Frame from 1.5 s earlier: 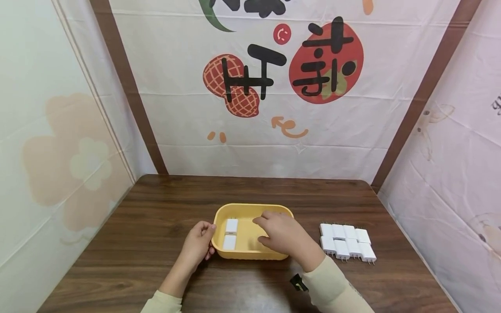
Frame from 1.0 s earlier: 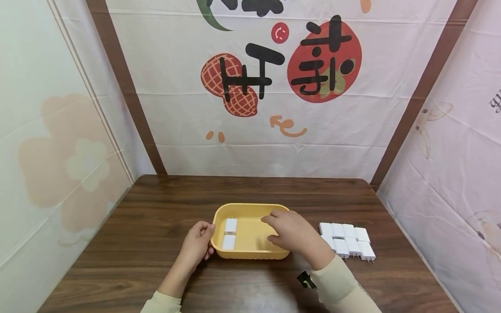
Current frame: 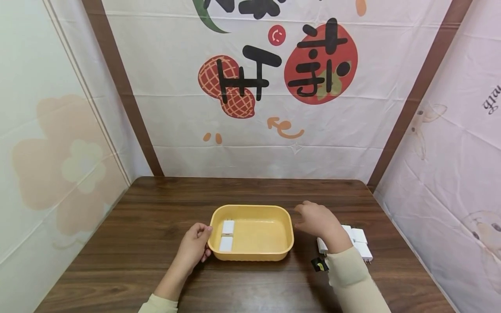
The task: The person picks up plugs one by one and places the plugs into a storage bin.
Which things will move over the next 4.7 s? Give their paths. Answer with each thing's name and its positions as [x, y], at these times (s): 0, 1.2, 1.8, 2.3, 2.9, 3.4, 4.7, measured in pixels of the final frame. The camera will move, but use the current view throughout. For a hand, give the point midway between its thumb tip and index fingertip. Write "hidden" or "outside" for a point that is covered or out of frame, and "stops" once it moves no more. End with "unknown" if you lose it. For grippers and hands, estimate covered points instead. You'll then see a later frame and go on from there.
white charger plug: hidden [320, 229] [320, 228] [320, 227] [319, 227] [319, 227] [312, 217]
right hand: [284, 218] [310, 227] [309, 226] [308, 227] [308, 227] [309, 227] [301, 215]

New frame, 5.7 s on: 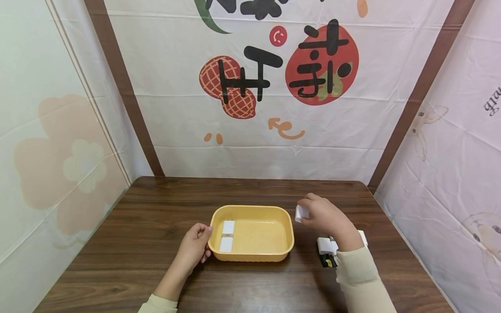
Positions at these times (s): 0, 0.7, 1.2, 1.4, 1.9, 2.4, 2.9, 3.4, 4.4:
white charger plug: [301, 213] [290, 215] [283, 217] [278, 215] [266, 214] [258, 218] [249, 221] [245, 225] [240, 228]
right hand: [289, 212] [277, 216] [269, 217] [265, 216] [253, 216] [245, 219] [238, 222] [233, 225] [229, 228]

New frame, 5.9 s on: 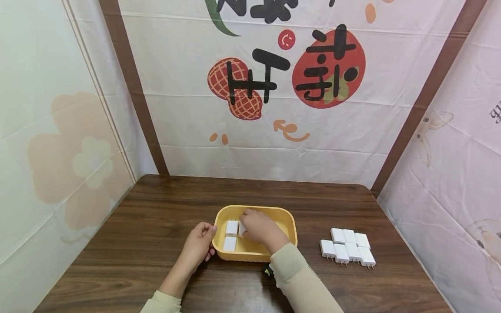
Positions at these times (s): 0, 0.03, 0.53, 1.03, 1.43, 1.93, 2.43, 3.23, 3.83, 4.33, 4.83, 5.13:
right hand: [232, 228] [232, 228] [231, 227] [232, 227] [236, 226] [241, 227] [252, 231] [285, 232] [305, 241] [313, 245] stops

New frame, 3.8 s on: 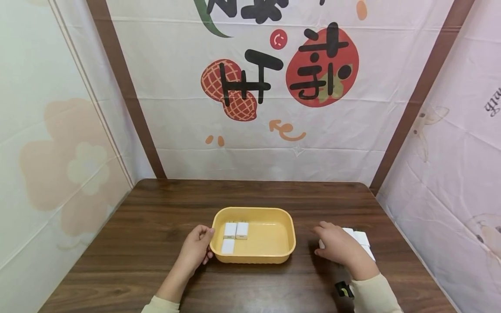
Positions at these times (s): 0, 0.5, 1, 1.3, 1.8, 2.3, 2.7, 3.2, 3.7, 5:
white charger plug: [322, 244] [324, 247] [324, 247] [324, 246] [323, 245] [319, 239] [314, 233] [301, 231] [291, 227] [258, 232]
right hand: [303, 241] [311, 245] [312, 246] [312, 246] [312, 245] [307, 239] [301, 233] [289, 230] [279, 228] [246, 234]

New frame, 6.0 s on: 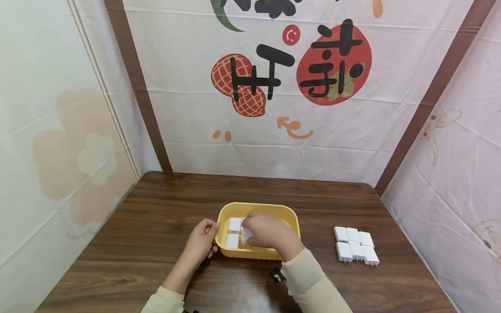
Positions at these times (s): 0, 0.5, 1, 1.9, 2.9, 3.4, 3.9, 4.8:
right hand: [236, 237] [238, 241] [236, 242] [234, 243] [244, 240] [259, 234] [276, 227] [303, 228]

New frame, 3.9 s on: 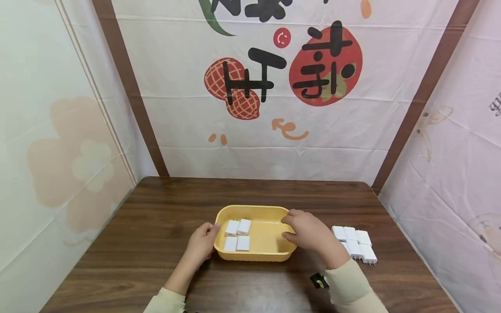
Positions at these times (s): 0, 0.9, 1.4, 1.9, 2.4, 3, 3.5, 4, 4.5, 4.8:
right hand: [272, 229] [300, 228] [317, 228] [325, 230] stops

